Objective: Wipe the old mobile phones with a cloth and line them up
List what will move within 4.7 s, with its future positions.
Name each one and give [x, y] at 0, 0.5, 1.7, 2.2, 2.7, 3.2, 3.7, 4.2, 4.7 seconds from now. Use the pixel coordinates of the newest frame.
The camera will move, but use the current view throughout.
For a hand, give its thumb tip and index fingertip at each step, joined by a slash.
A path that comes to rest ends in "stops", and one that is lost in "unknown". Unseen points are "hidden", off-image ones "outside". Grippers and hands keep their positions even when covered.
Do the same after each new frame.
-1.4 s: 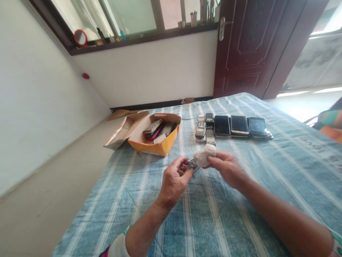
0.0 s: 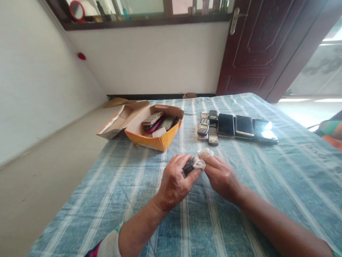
white cloth: [202, 158] [195, 167] [206, 156] [196, 159] [201, 155] [197, 157] [193, 158] [192, 163] [199, 157]
black and silver keypad phone: [190, 166] [196, 161] [192, 164] [189, 166] [191, 166] [190, 167] [189, 168] [196, 161] [192, 166]
left hand: [200, 169]/[195, 159] [197, 165]/[198, 160] [192, 172]/[187, 161] [191, 173]/[189, 169] [188, 176]/[186, 168] [190, 175]/[187, 171] [190, 174]/[188, 170] stops
right hand: [205, 168]/[195, 168] [201, 174]/[193, 178] [213, 159]/[204, 158] [198, 168]/[192, 165] [207, 159]/[199, 157] [199, 163]/[194, 163] [195, 167]/[192, 165] [192, 173]/[191, 177] [199, 165]/[197, 166]

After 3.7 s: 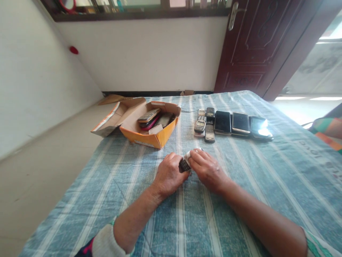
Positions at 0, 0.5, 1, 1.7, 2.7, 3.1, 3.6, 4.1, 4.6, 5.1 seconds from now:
white cloth: [189, 156] [188, 160] [196, 154] [201, 152] [187, 160] [197, 154] [202, 150] [209, 149] [206, 150] [208, 146]
black and silver keypad phone: [185, 165] [192, 158] [188, 163] [190, 161] [196, 159] [189, 166] [193, 165] [197, 161] [200, 153] [200, 157]
left hand: [186, 171]/[184, 167] [184, 170]/[184, 166] [186, 171]/[185, 165] [189, 166]/[184, 166] [185, 168]/[183, 171] [189, 169]/[185, 170] [189, 169]/[185, 169] [190, 169]/[189, 167] [202, 157]/[200, 161] [200, 156]/[199, 159]
right hand: [191, 164]/[188, 162] [188, 170]/[188, 174] [195, 162]/[193, 163] [204, 155]/[198, 155] [189, 172]/[187, 173] [197, 162]/[195, 166] [205, 154]/[203, 160] [209, 149]/[203, 149] [210, 152]/[203, 153] [212, 147]/[205, 148]

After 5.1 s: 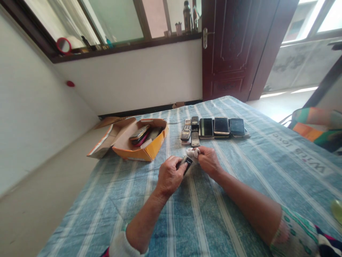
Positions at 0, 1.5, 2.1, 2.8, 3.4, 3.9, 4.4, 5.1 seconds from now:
white cloth: [193, 153] [187, 149] [188, 159] [179, 163] [185, 159] [182, 161] [191, 157] [188, 159]
black and silver keypad phone: [186, 164] [181, 154] [177, 163] [172, 171] [175, 171] [174, 171] [181, 167] [180, 164]
left hand: [185, 163]/[186, 166] [185, 157]/[184, 154] [177, 165]/[177, 162] [176, 172]/[176, 172] [177, 174]/[176, 173] [177, 173]/[176, 174] [179, 173]/[179, 171] [183, 165]/[183, 165]
right hand: [196, 154]/[191, 155] [191, 150]/[182, 149] [190, 160]/[185, 162] [180, 170]/[179, 171] [185, 164]/[185, 168] [183, 167]/[181, 169] [192, 157]/[187, 160] [192, 159]/[183, 157]

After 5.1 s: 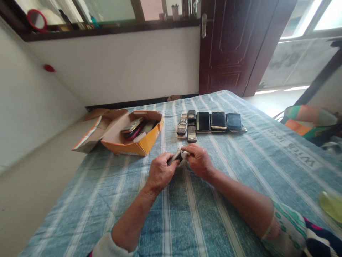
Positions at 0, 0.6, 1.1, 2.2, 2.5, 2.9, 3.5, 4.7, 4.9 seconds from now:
white cloth: [184, 153] [183, 153] [184, 153] [186, 153] [183, 156] [186, 154] [182, 155] [179, 163] [175, 161]
black and silver keypad phone: [176, 158] [173, 158] [173, 158] [173, 161] [173, 159] [172, 164] [175, 162] [173, 167] [171, 168]
left hand: [178, 160]/[178, 160] [177, 159]/[177, 159] [177, 159]/[177, 158] [175, 157]/[174, 155] [175, 156]/[174, 154] [175, 157]/[176, 158] [178, 170]/[173, 160] [173, 175]/[172, 171] [173, 175]/[172, 171]
right hand: [188, 154]/[178, 152] [188, 154]/[177, 154] [188, 154]/[179, 155] [188, 154]/[181, 154] [186, 161]/[181, 162] [187, 153]/[183, 157] [187, 156]/[178, 158] [182, 170]/[179, 174] [177, 162]/[177, 168]

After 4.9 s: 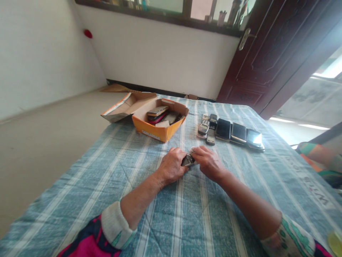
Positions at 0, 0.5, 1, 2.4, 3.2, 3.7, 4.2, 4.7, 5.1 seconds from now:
white cloth: [192, 154] [199, 160] [200, 161] [190, 153] [195, 155] [202, 164] [195, 153] [200, 167] [197, 163]
right hand: [195, 156]/[192, 161] [201, 168]/[194, 168] [202, 167]/[195, 167] [188, 161]/[189, 166] [195, 158]/[193, 161] [203, 171]/[199, 172] [194, 159]/[194, 163] [201, 173]/[196, 176] [188, 158]/[189, 163]

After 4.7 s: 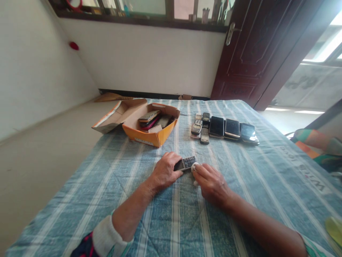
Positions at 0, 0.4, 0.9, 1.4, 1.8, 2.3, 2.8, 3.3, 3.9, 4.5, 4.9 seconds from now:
white cloth: [194, 169] [191, 166] [187, 161] [189, 159] [214, 162] [219, 155] [217, 157] stops
black and silver keypad phone: [185, 163] [179, 164] [182, 163] [180, 164] [185, 161] [201, 140] [202, 132] [203, 130] [202, 132] stops
left hand: [181, 172]/[183, 165] [182, 170]/[182, 165] [182, 169]/[181, 165] [180, 169]/[181, 164] [180, 169]/[181, 162] [199, 146]/[196, 143] [201, 139]/[197, 135] [204, 135]/[200, 131] [204, 141]/[200, 136] [201, 141]/[198, 136] [201, 142]/[195, 135]
right hand: [196, 175]/[192, 178] [183, 161]/[185, 166] [185, 171]/[187, 177] [188, 165]/[188, 170] [215, 161]/[208, 159] [221, 157]/[215, 153] [219, 157]/[212, 154] stops

